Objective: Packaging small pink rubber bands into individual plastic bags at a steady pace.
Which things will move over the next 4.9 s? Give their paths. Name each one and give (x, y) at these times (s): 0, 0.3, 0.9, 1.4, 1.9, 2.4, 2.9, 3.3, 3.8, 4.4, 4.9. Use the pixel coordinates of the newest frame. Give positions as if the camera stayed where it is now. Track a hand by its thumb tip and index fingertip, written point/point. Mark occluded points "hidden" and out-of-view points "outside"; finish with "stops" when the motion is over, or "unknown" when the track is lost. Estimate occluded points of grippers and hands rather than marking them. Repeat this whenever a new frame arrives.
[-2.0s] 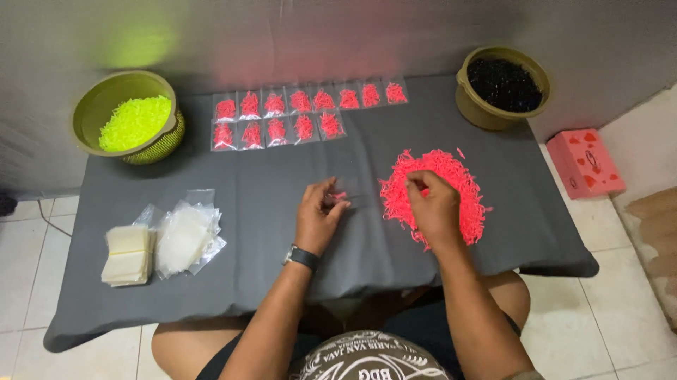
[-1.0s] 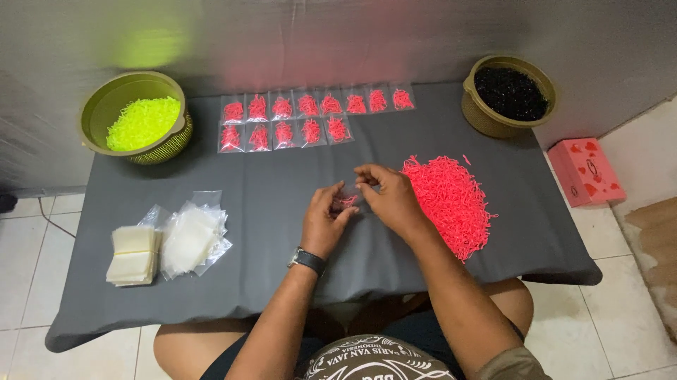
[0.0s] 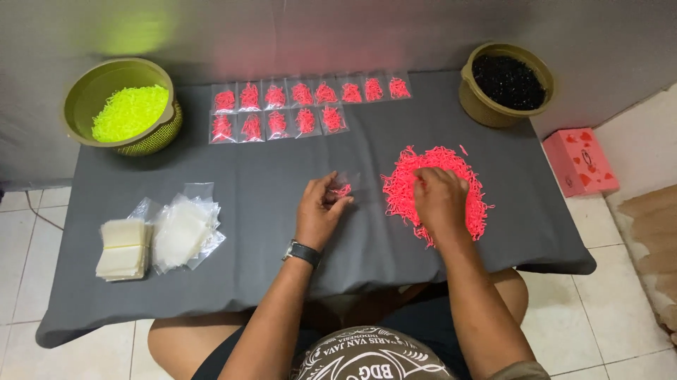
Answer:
right hand: (419, 184)/(415, 176) (416, 183)/(415, 177) (357, 177)/(354, 172) (388, 181)/(392, 172) (417, 189)/(417, 183) (360, 177)/(360, 168) (445, 156)/(452, 148) (444, 168)/(446, 157) (436, 179)/(434, 168) (399, 181)/(401, 166) (359, 177)/(357, 168)

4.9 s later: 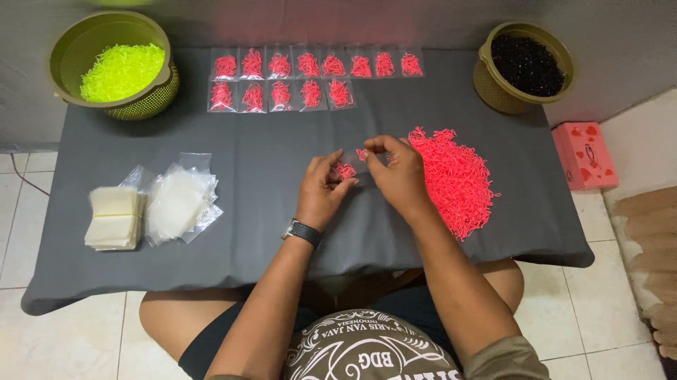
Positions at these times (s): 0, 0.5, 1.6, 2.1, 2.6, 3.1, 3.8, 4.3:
right hand: (367, 156)/(366, 146) (380, 158)/(369, 149) (378, 147)/(382, 135) (363, 155)/(362, 148) (410, 169)/(410, 163) (371, 152)/(371, 147) (364, 155)/(359, 148) (408, 172)/(406, 165)

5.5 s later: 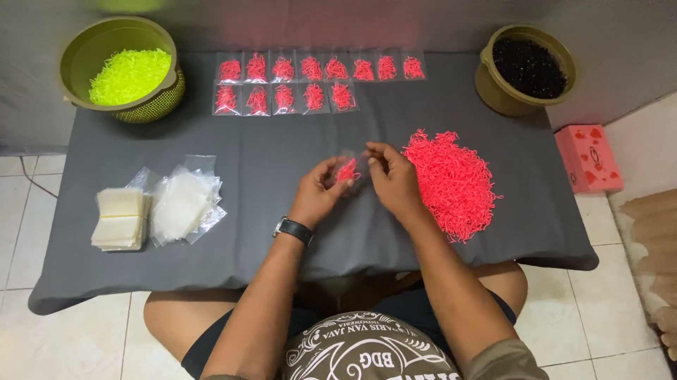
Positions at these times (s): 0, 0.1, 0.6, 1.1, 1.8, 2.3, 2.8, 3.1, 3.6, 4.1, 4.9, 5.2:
small clear plastic bag of pink rubber bands: (348, 170) (348, 169) (351, 172) (353, 177) (337, 159) (345, 168) (345, 173) (344, 174) (348, 181) (348, 183) (350, 180) (344, 176)
left hand: (357, 181)/(349, 158) (351, 179)/(349, 167) (355, 186)/(350, 165) (355, 189)/(353, 167) (343, 173)/(337, 162) (348, 182)/(344, 166) (356, 182)/(352, 171) (349, 176)/(348, 166) (354, 192)/(353, 169) (356, 193)/(357, 171) (354, 194)/(354, 171) (348, 180)/(350, 172)
right hand: (372, 162)/(367, 146) (373, 167)/(367, 149) (393, 173)/(390, 166) (363, 159)/(362, 147) (400, 190)/(396, 175) (391, 184)/(389, 171) (363, 192)/(363, 177) (369, 191)/(370, 178) (404, 191)/(401, 179) (368, 167)/(371, 153) (367, 163)/(360, 152) (400, 175)/(398, 165)

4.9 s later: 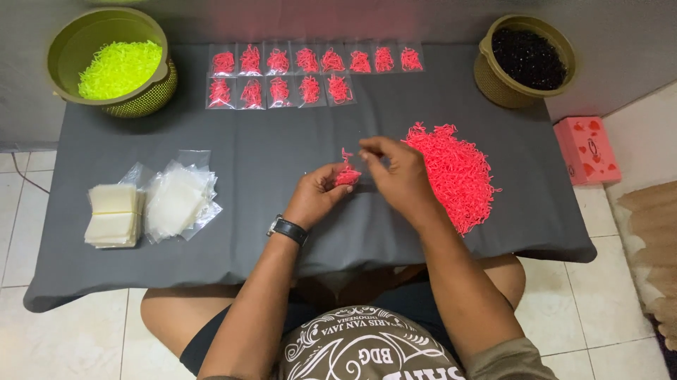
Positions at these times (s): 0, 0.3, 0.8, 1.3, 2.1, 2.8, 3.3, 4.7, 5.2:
small clear plastic bag of pink rubber bands: (347, 174) (341, 170) (331, 163) (359, 120) (363, 87) (363, 85) (360, 83) (368, 88) (368, 88)
small clear plastic bag: hidden hidden hidden hidden hidden hidden hidden (183, 208) (276, 205)
left hand: (352, 188)/(352, 165) (346, 174)/(347, 166) (340, 170)/(338, 166) (337, 170)/(322, 144) (345, 170)/(337, 151) (346, 171)/(338, 152) (344, 170)/(336, 151) (184, 209)/(181, 204) (279, 199)/(280, 194)
right hand: (364, 156)/(358, 145) (398, 168)/(396, 158) (391, 182)/(391, 171) (373, 133)/(371, 125) (357, 107)/(365, 91) (341, 115)/(347, 99) (337, 121)/(349, 100) (416, 196)/(424, 183) (374, 201)/(377, 180)

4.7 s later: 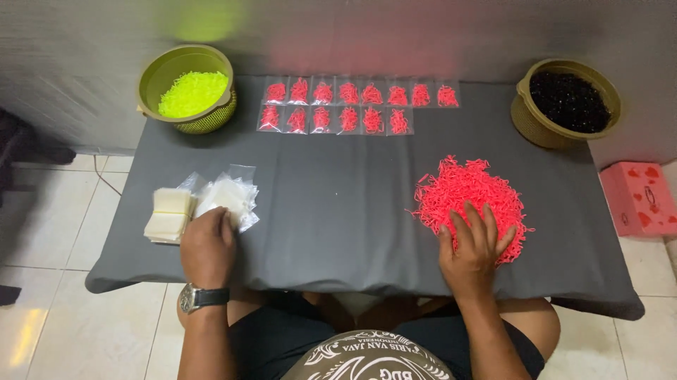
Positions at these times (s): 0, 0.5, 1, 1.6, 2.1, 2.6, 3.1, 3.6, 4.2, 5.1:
small clear plastic bag: (226, 214) (306, 219) (377, 233) (384, 228) (387, 202) (385, 194) stops
left hand: (227, 215)/(225, 211) (310, 213)/(312, 209) (373, 231)/(372, 228) (375, 235)/(374, 200) (380, 215)/(378, 184) (385, 206)/(379, 174) stops
right hand: (442, 226)/(450, 214) (398, 225)/(402, 206) (384, 228)/(383, 232) (384, 231)/(375, 225) (430, 204)/(434, 193) (423, 186)/(424, 183) (440, 204)/(448, 194) (420, 183)/(423, 177) (396, 179)/(400, 173) (422, 190)/(425, 182)

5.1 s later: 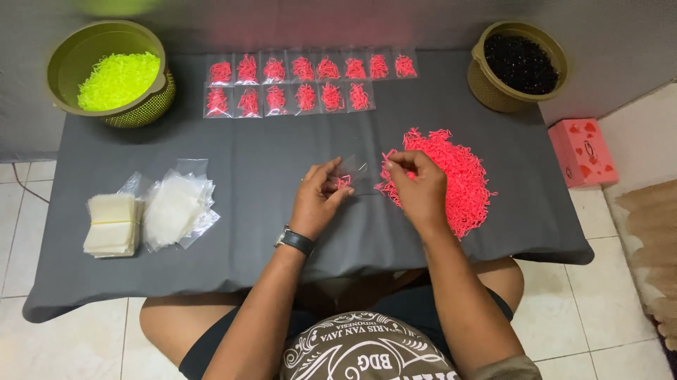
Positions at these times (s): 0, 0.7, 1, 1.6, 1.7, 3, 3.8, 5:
small clear plastic bag: (351, 176) (347, 177) (347, 178) (339, 169) (338, 169) (348, 177) (350, 179) (341, 172)
right hand: (389, 167)/(391, 159) (361, 173)/(358, 166) (362, 166)/(355, 157) (348, 212)/(347, 193) (354, 212)/(355, 194) (405, 183)/(416, 168) (366, 164)/(367, 155) (418, 184)/(426, 177)

